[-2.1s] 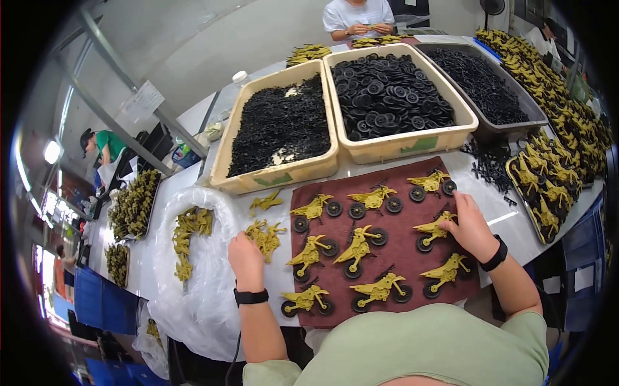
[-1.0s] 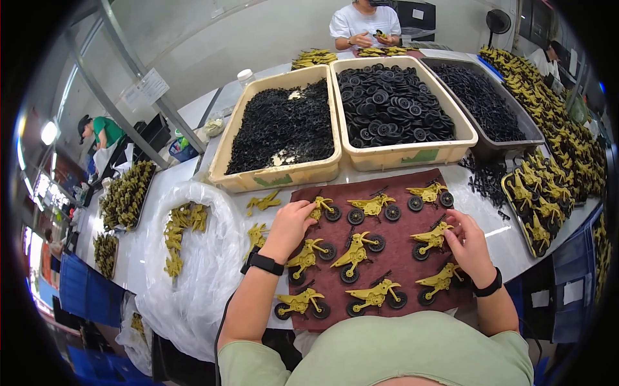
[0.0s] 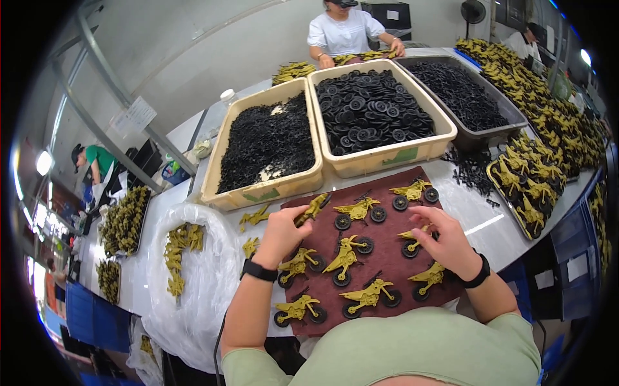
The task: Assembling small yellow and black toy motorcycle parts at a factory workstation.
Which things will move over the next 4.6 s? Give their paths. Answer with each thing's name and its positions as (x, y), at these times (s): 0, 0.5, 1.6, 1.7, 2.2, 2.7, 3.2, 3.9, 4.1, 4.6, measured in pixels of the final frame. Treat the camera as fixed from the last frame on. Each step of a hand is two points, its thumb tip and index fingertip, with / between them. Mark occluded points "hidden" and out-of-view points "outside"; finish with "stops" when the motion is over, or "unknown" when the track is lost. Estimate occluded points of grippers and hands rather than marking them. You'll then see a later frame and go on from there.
yellow and black toy motorcycle: (312, 209) (396, 265) (411, 261) (410, 259) (423, 269) (423, 274) (408, 278) (387, 264) (386, 270) (378, 277)
left hand: (309, 223)/(307, 207) (390, 286)/(390, 257) (390, 287)/(396, 265) (387, 289)/(394, 266) (400, 297)/(407, 277) (404, 297)/(399, 275) (404, 293)/(395, 277) (372, 283)/(381, 264) (376, 292)/(366, 258) (368, 287)/(369, 271)
right hand: (413, 237)/(411, 209) (395, 277)/(397, 250) (404, 285)/(411, 283) (403, 282)/(410, 280) (410, 295)/(419, 299) (412, 300)/(441, 257) (407, 295)/(413, 264) (407, 271)/(399, 248) (409, 275)/(400, 256) (398, 283)/(395, 265)

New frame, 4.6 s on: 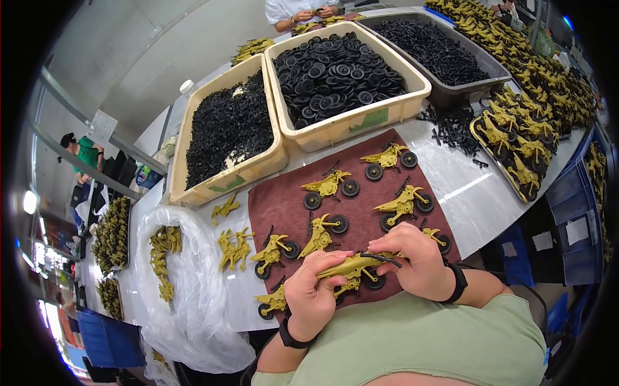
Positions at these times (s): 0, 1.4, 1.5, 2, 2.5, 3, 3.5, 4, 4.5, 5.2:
yellow and black toy motorcycle: (350, 265) (378, 265) (374, 270) (374, 270) (369, 273) (368, 283) (345, 255) (365, 259) (361, 269) (358, 256)
left hand: (345, 274)/(343, 257) (382, 278)/(371, 252) (381, 282)/(369, 257) (377, 283)/(362, 265) (393, 300)/(363, 245) (388, 289)/(371, 257) (340, 266)/(322, 248) (356, 274)/(329, 243) (344, 276)/(353, 252) (362, 273)/(350, 252)
right hand: (378, 266)/(371, 248) (389, 265)/(395, 235) (383, 270)/(390, 251) (372, 288)/(366, 259) (371, 275)/(364, 260) (367, 286)/(367, 273) (373, 290)/(381, 231) (368, 273)/(360, 243) (365, 279)/(360, 259) (361, 276)/(354, 256)

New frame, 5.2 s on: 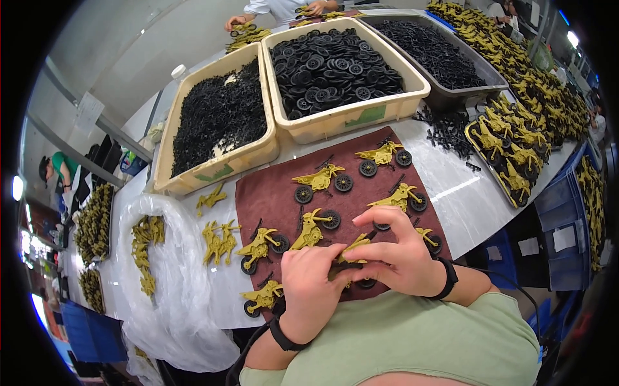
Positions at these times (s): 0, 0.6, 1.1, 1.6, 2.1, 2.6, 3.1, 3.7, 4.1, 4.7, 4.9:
yellow and black toy motorcycle: (352, 254) (346, 262) (348, 252) (352, 258) (346, 264) (345, 262) (351, 256) (354, 253) (358, 251) (367, 262) (368, 268)
left hand: (354, 271)/(343, 249) (365, 268)/(352, 252) (358, 266)/(345, 239) (362, 271)/(350, 246) (359, 273)/(347, 251) (355, 270)/(342, 251) (351, 268)/(342, 248) (351, 264)/(343, 236) (350, 266)/(343, 249) (349, 275)/(345, 257) (343, 273)/(348, 262)
right hand: (355, 274)/(349, 253) (354, 260)/(357, 245) (379, 247)/(373, 233) (373, 254)/(372, 240) (369, 261)/(364, 244) (364, 264)/(360, 245) (363, 266)/(362, 241) (371, 256)/(368, 239) (356, 271)/(355, 229) (367, 270)/(355, 249) (366, 275)/(357, 257)

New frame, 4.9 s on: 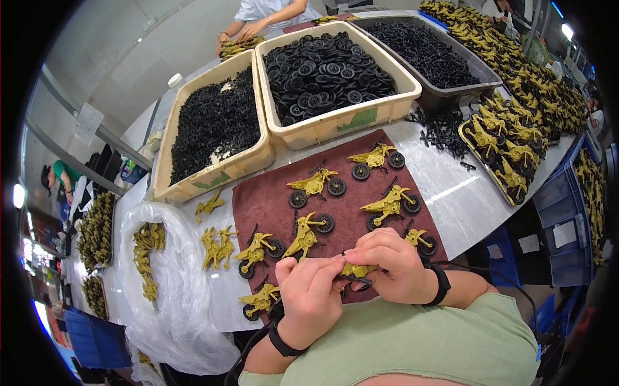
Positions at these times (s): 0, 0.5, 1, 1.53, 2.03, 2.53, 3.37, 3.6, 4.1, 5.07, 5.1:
yellow and black toy motorcycle: (357, 270) (341, 257) (335, 269) (332, 263) (254, 188) (256, 204) stops
yellow and black toy motorcycle: (313, 185) (313, 185) (313, 185) (313, 185) (313, 185) (313, 185) (313, 185) (313, 185) (317, 183) (369, 192) (370, 194)
yellow plastic motorcycle body panel: hidden hidden hidden hidden hidden (215, 239) (238, 200) (304, 184) (310, 187) hidden hidden
left hand: (337, 276)/(340, 264) (348, 271)/(336, 259) (320, 252)/(326, 246) (318, 256)/(316, 236) (262, 196)/(249, 168) (210, 238)/(214, 225) (242, 218)/(228, 206) (304, 196)/(300, 177) (309, 198)/(307, 181) (353, 216)/(354, 206) (357, 220)/(358, 210)
right hand: (359, 276)/(348, 259) (355, 264)/(353, 236) (367, 262)/(348, 239) (352, 295)/(346, 252) (378, 259)/(373, 230) (395, 241)/(390, 223) (422, 154)/(419, 141) (417, 131)/(412, 117) (432, 136)/(427, 122) (379, 203)/(371, 168) (377, 207)/(367, 175)

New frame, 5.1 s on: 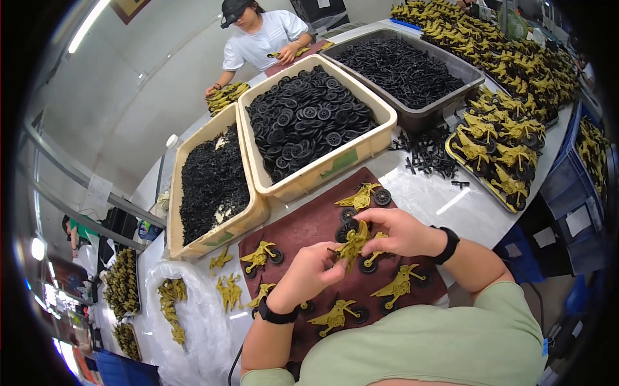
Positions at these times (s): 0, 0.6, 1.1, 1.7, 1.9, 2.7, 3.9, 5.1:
yellow and black toy motorcycle: (351, 244) (358, 253) (344, 245) (358, 248) (359, 248) (337, 251) (326, 244) (301, 230)
left hand: (345, 266)/(347, 256) (357, 269)/(346, 258) (339, 272)/(336, 243) (345, 277)/(348, 253) (346, 278)/(343, 252) (330, 267)/(332, 254) (310, 254)/(303, 238) (210, 304)/(208, 307)
right hand: (361, 253)/(348, 223) (363, 263)/(355, 241) (362, 271)/(367, 248) (366, 273)/(370, 275) (359, 271)/(364, 262) (362, 238)/(348, 213) (358, 240)/(350, 212) (397, 182)/(389, 171)

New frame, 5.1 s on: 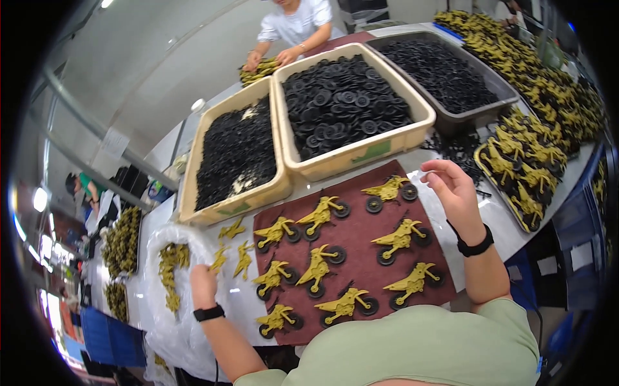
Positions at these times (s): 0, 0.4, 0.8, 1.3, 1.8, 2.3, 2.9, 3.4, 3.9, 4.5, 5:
yellow and black toy motorcycle: (388, 191) (388, 191) (388, 191) (388, 191) (388, 191) (389, 188) (392, 189) (393, 188) (397, 222) (376, 227) (374, 236)
yellow plastic motorcycle body panel: (218, 261) (380, 219) (393, 194) (396, 193) (382, 173) (386, 186) (389, 188) hidden hidden hidden hidden
left hand: (213, 272)/(211, 275) (344, 226)/(357, 211) (377, 214)/(383, 189) (388, 196)/(390, 187) (376, 187)/(374, 166) (381, 197)/(383, 182) (383, 201)/(387, 187) (383, 202)/(381, 192) (391, 238)/(382, 218) (365, 242)/(380, 230) (364, 250)/(358, 228)
right hand: (430, 178)/(424, 166) (397, 212)/(387, 205) (400, 201)/(395, 192) (402, 193)/(401, 184) (432, 165)/(431, 152) (430, 172)/(427, 159) (429, 176)/(425, 167) (426, 186)/(415, 166) (395, 233)/(393, 212) (409, 211)/(390, 201) (395, 234)/(382, 217)

